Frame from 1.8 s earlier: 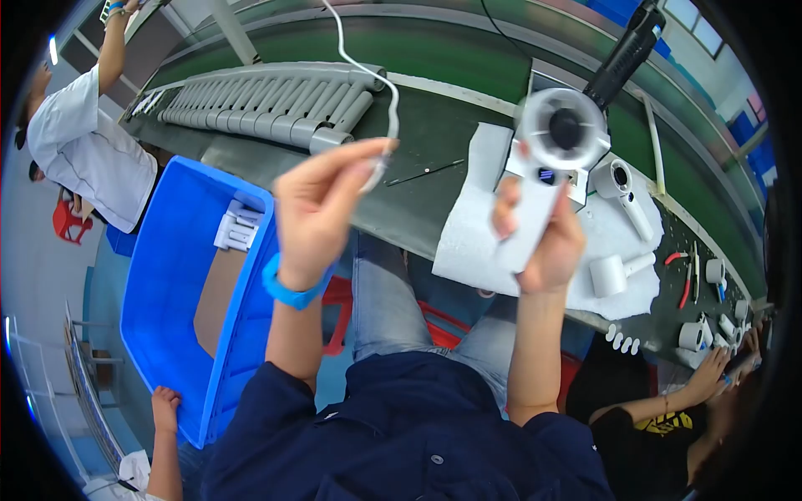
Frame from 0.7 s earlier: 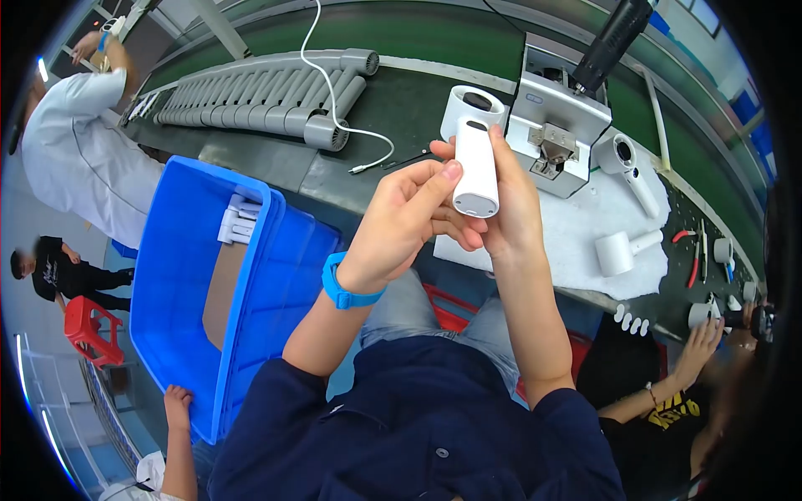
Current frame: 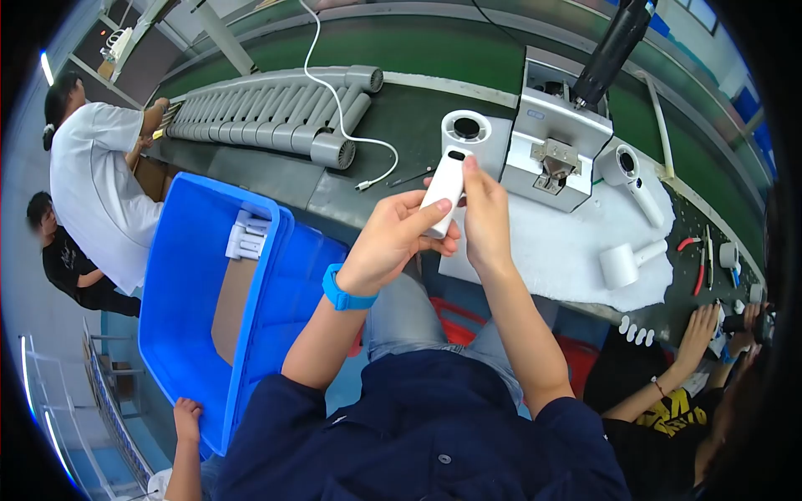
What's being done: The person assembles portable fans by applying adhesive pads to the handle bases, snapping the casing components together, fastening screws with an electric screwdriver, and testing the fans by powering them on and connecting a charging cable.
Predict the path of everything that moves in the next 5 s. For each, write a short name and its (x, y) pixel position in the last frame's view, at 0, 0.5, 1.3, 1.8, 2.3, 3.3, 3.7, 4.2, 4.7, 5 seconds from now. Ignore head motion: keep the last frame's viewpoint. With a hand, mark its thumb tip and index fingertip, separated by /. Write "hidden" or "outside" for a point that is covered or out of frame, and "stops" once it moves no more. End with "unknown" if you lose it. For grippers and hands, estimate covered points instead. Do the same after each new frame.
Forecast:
white handheld fan: (452, 168) (441, 89) (428, 95) stops
white handheld fan: (629, 262) (629, 262) (644, 250) (655, 256) (652, 261) (630, 232) (638, 227) (716, 366) (710, 392) (734, 347)
left hand: (440, 197)/(457, 209) (435, 102)/(435, 119) (417, 123)/(406, 120) (436, 144)/(434, 118) (382, 182)/(389, 166) (381, 184)/(386, 179) (380, 186)/(386, 180) (377, 184)/(380, 179) (378, 183)/(381, 178) (373, 191)/(381, 178)
right hand: (473, 162)/(443, 172) (665, 277)/(665, 246) (663, 252)/(632, 220) (675, 265)/(652, 222) (669, 267)/(643, 233) (624, 227)/(612, 206) (646, 227)/(622, 208) unknown

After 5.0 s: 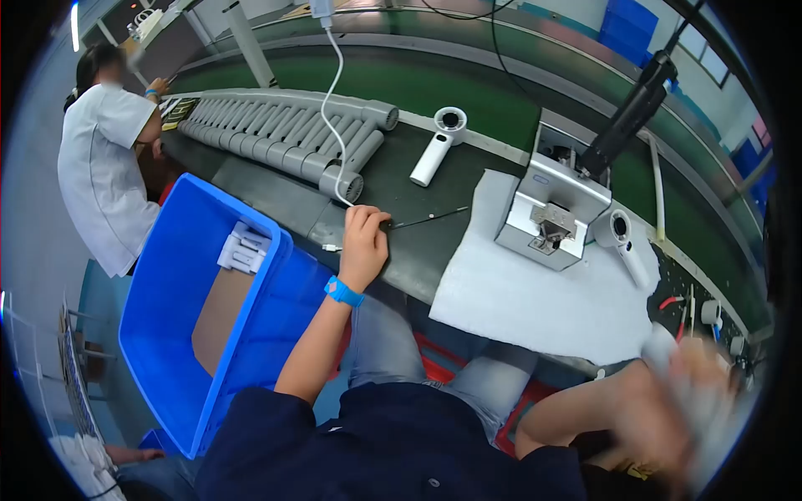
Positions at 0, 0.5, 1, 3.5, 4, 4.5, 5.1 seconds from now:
white handheld fan: (693, 407) (676, 436) (679, 442) (612, 278) (672, 463) (669, 472) (691, 394)
white charging cable: (325, 118) (325, 118) (318, 123) (359, 122) (362, 138) stops
left hand: (376, 230)/(386, 219) (373, 232)/(384, 218) (381, 212)/(385, 199) (433, 241)/(431, 239) (430, 240)/(429, 238) (426, 236)/(431, 224) (432, 241)/(433, 235)
right hand: (709, 438)/(726, 400) (724, 399)/(724, 357) (650, 495)/(704, 430) (604, 273)/(590, 252) outside/(705, 442) unknown

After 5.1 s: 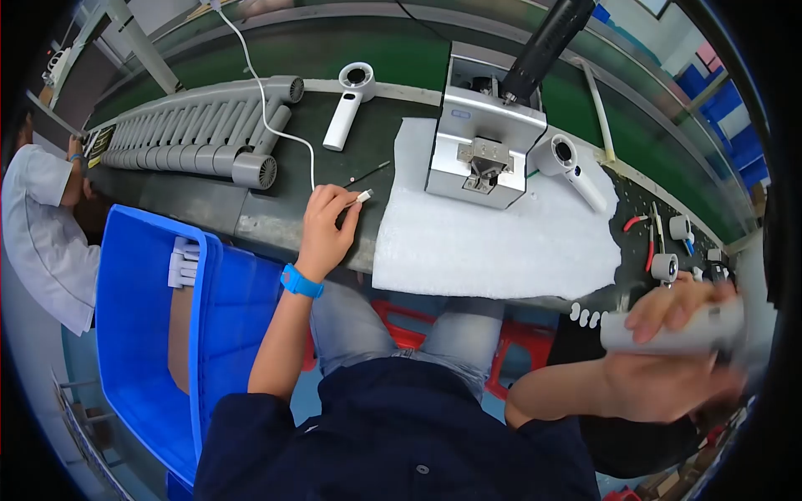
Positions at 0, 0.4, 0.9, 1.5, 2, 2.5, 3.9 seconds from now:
white handheld fan: (687, 329) (551, 219) (491, 228) (431, 234) (414, 248) (397, 259) (472, 211)
left hand: (356, 207)/(356, 200) (363, 205)/(362, 174) (466, 247)/(512, 180) (434, 248)/(420, 161) (419, 277)/(388, 185) (399, 263)/(371, 209) (482, 224)/(485, 210)
right hand: (674, 477)/(709, 430) (594, 223)/(532, 185) (522, 224)/(471, 234) (455, 266)/(432, 231) (435, 276)/(429, 245) (460, 296)/(416, 263) (610, 155)/(578, 150)

